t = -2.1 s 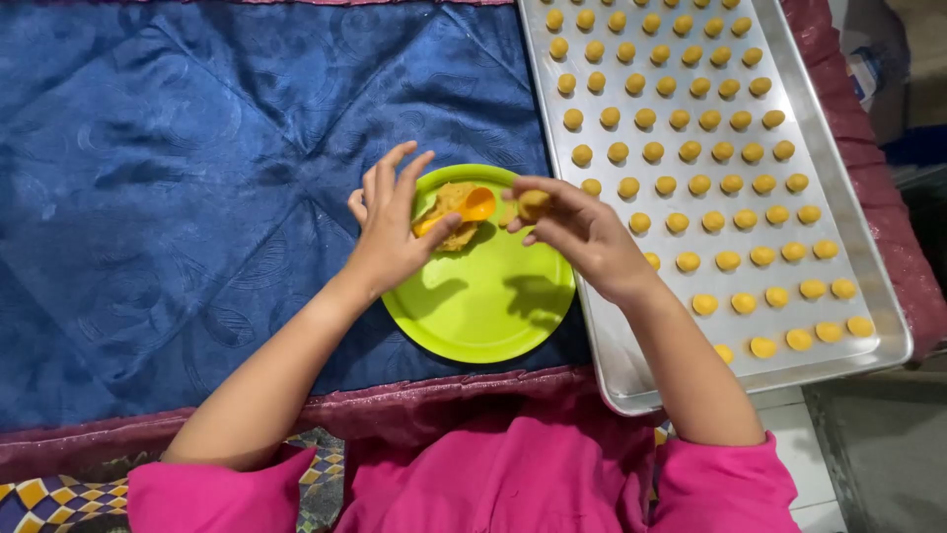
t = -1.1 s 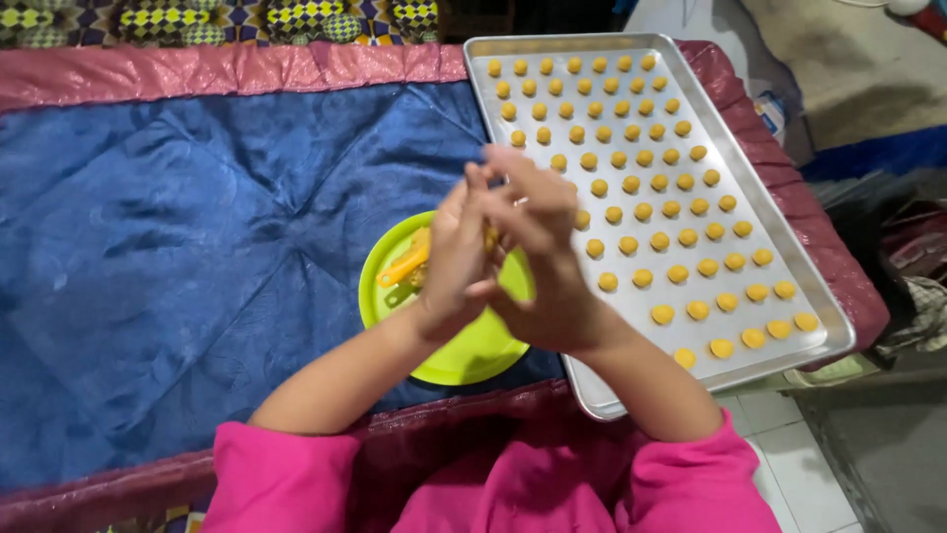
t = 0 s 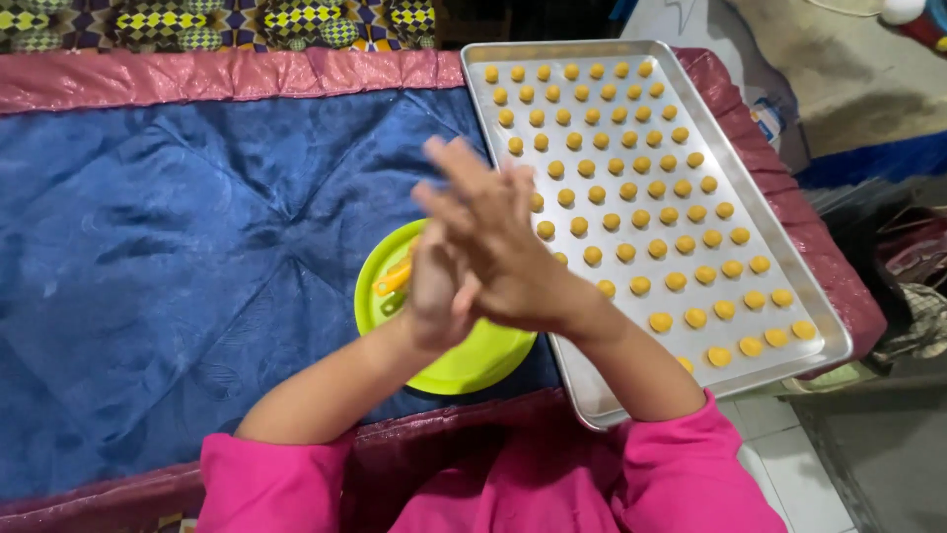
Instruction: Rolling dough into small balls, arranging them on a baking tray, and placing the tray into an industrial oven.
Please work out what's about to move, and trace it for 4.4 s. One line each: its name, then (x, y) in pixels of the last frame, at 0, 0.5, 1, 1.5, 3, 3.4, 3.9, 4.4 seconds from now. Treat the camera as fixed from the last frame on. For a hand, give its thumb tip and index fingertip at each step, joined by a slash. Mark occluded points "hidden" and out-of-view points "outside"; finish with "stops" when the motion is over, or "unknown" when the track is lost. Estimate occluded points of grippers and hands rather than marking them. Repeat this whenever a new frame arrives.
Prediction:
small yellow dough ball: hidden hidden hidden hidden (471, 238) (507, 250) (580, 274) (561, 283)
left hand: (479, 219)/(516, 192) (456, 257)/(483, 198) (489, 247)/(569, 220) (480, 263)/(560, 212) (448, 182)/(499, 172) (509, 219)/(548, 158) (530, 261)/(557, 215) (515, 259)/(550, 208)
right hand: (452, 287)/(426, 180) (429, 377)/(366, 260) (448, 379)/(385, 271) (459, 296)/(427, 198) (452, 247)/(451, 195) (490, 236)/(488, 205) (507, 241)/(526, 220) (498, 238)/(513, 220)

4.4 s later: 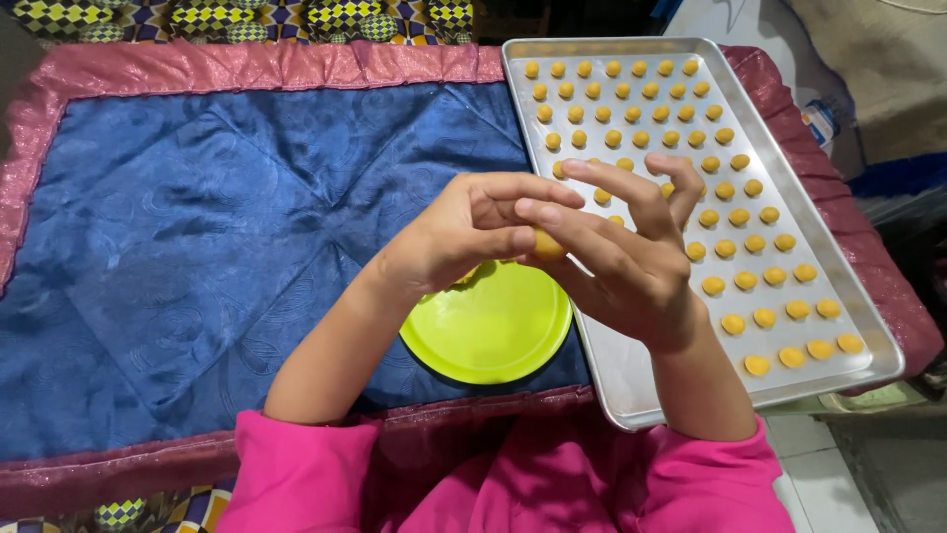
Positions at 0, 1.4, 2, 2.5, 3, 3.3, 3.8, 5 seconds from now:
orange measuring spoon: (408, 254) (408, 254) (408, 254) (408, 254) (408, 254) (420, 251) (435, 248) (406, 213)
small yellow dough ball: (546, 246) (619, 264) (605, 283) stops
small yellow dough ball: (713, 367) (713, 367) (713, 367) (666, 318) (669, 316) (671, 320) (675, 327) (675, 327)
left hand: (532, 250)/(571, 201) (537, 321)/(563, 268) (533, 319)/(559, 275) (539, 325)/(563, 290) (525, 324)/(553, 279) (469, 278)/(480, 243) (427, 265)/(416, 253) (396, 229)/(394, 231)
right hand: (518, 231)/(529, 209) (632, 290)/(621, 266) (646, 288)/(622, 261) (678, 360)/(668, 330) (671, 346)/(673, 308) (645, 305)/(644, 273) (484, 266)/(476, 236) (427, 251)/(438, 247)

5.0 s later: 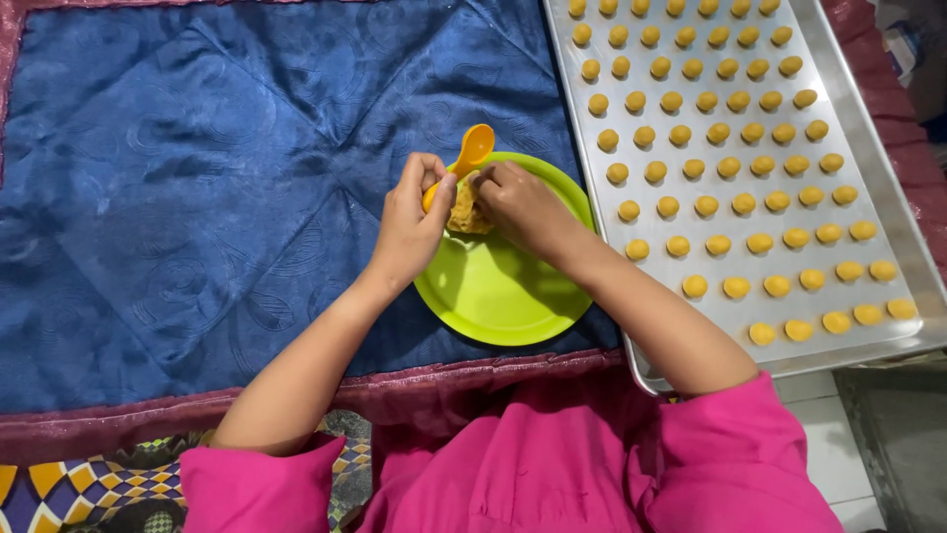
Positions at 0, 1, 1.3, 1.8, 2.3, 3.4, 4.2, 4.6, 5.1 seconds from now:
orange measuring spoon: (462, 163) (463, 172) (471, 182) (497, 216) (507, 229) (458, 164) (474, 188) (470, 188) (489, 214)
small yellow dough ball: hidden (531, 174) (541, 182) (531, 199) (532, 217) (473, 144) (490, 168) (484, 170) (510, 197)
large lump of yellow dough: (469, 210) (486, 200) (486, 200) (486, 200) (486, 200) (480, 200) (473, 208) stops
left hand: (446, 178)/(444, 180) (446, 188)/(447, 191) (452, 195)/(453, 194) (485, 223)/(486, 214) (493, 239)/(500, 223) (444, 181)/(439, 164) (463, 200)/(462, 183) (459, 201)/(459, 184) (479, 224)/(482, 206)
right hand: (474, 199)/(487, 196) (547, 201)/(524, 162) (539, 196)/(526, 158) (549, 205)/(529, 171) (523, 229)/(526, 181) (504, 194)/(500, 167) (524, 165)/(521, 129) (500, 203)/(495, 196) (511, 205)/(498, 169)

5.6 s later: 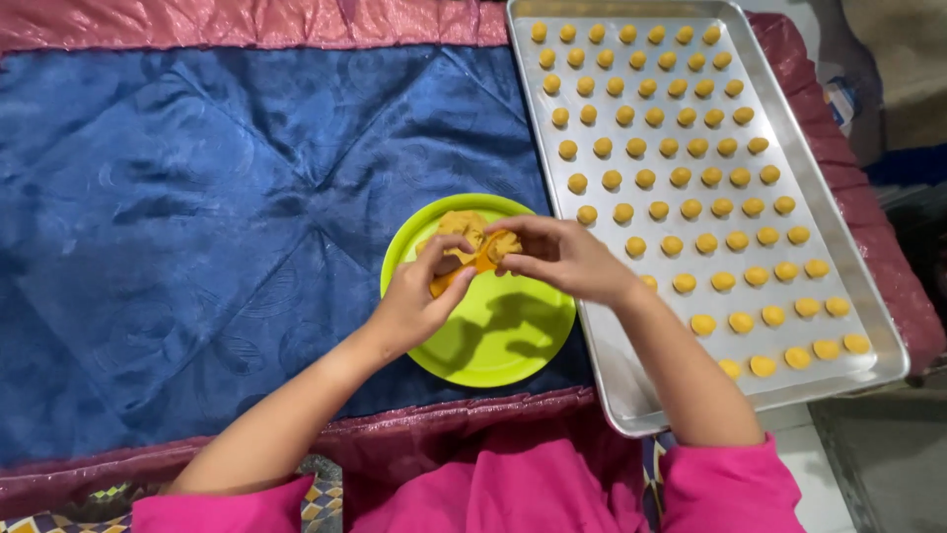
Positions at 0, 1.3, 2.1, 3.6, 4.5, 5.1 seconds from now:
orange measuring spoon: (479, 259) (468, 261) (475, 281) (488, 237) stops
left hand: (469, 269)/(471, 252) (466, 268)/(463, 242) (473, 284)/(475, 269) (565, 175)/(607, 164) (576, 236)/(622, 213) (610, 259)/(651, 233)
right hand: (508, 263)/(489, 230) (492, 265)/(486, 209) (494, 258)/(488, 242) (601, 265)/(649, 135) (547, 332)/(516, 230) (568, 334)/(553, 223)

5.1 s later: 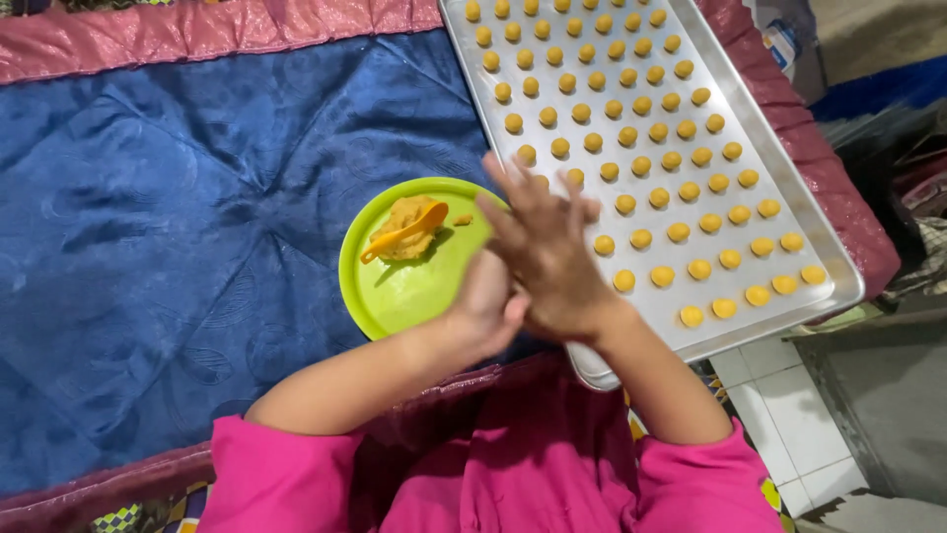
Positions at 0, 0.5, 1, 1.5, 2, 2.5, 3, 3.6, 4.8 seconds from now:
orange measuring spoon: (407, 232) (407, 232) (407, 232) (407, 232) (407, 232) (407, 232) (407, 232) (407, 232) (357, 216)
small yellow dough ball: hidden hidden hidden (491, 264) (523, 277) (575, 261) (545, 294) (518, 262) (518, 262)
metal baking tray: (638, 155) (638, 155) (638, 155) (638, 155) (638, 155) (638, 155) (638, 155) (564, 173) (566, 116)
left hand: (536, 238)/(574, 207) (538, 250)/(566, 189) (521, 335)/(535, 270) (491, 196)/(541, 186) (536, 278)/(558, 238) (513, 246)/(525, 217) (507, 315)/(521, 294) (512, 345)/(511, 352) (362, 222)/(351, 204)
right hand: (495, 322)/(467, 211) (489, 293)/(465, 181) (479, 293)/(443, 226) (495, 293)/(498, 245) (518, 288)/(552, 243) (578, 280)/(571, 253) (541, 312)/(541, 292) (673, 327)/(673, 332) (550, 296)/(544, 275)

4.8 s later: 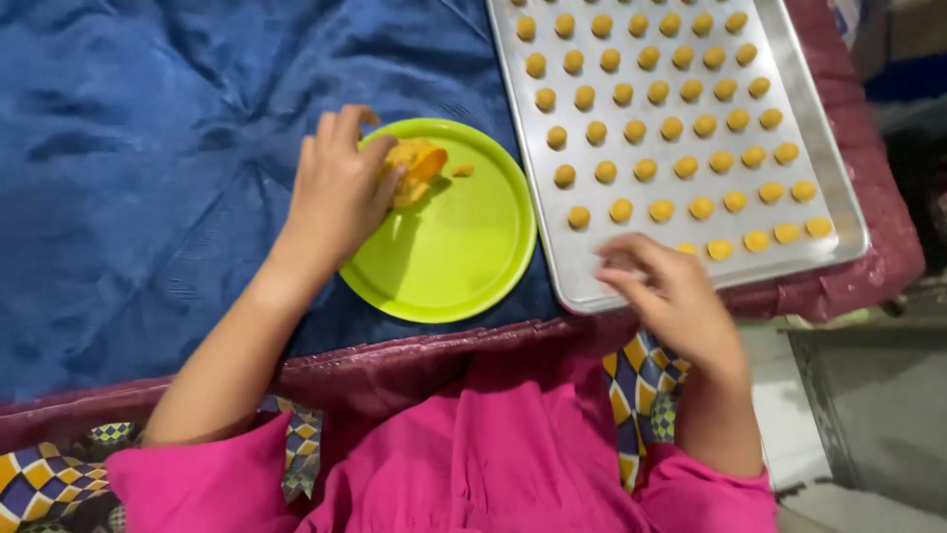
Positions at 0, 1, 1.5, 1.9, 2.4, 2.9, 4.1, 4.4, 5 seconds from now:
orange measuring spoon: (414, 167) (331, 111) (332, 112) (329, 110) (342, 112) (344, 116) (353, 123) (352, 124) (356, 134)
small piece of yellow dough: hidden hidden hidden (429, 143) (430, 145) (430, 107) (442, 101) (434, 103) (404, 126)
large lump of yellow dough: (411, 172) (374, 166) (381, 170) (389, 167) stops
left hand: (406, 174)/(396, 154) (350, 138)/(354, 143) (346, 142)/(354, 146) (342, 138)/(353, 142) (354, 140)/(363, 144) (354, 142)/(363, 145) (363, 148)/(371, 149) (358, 146)/(363, 148) (374, 157)/(377, 158)
right hand: (599, 273)/(594, 250) (395, 162)/(387, 132) (415, 154)/(397, 142) (430, 150)/(413, 134) (436, 152)/(432, 149) (427, 110)/(414, 95) (437, 102)/(419, 91) (425, 117)/(415, 61) (410, 138)/(377, 87)

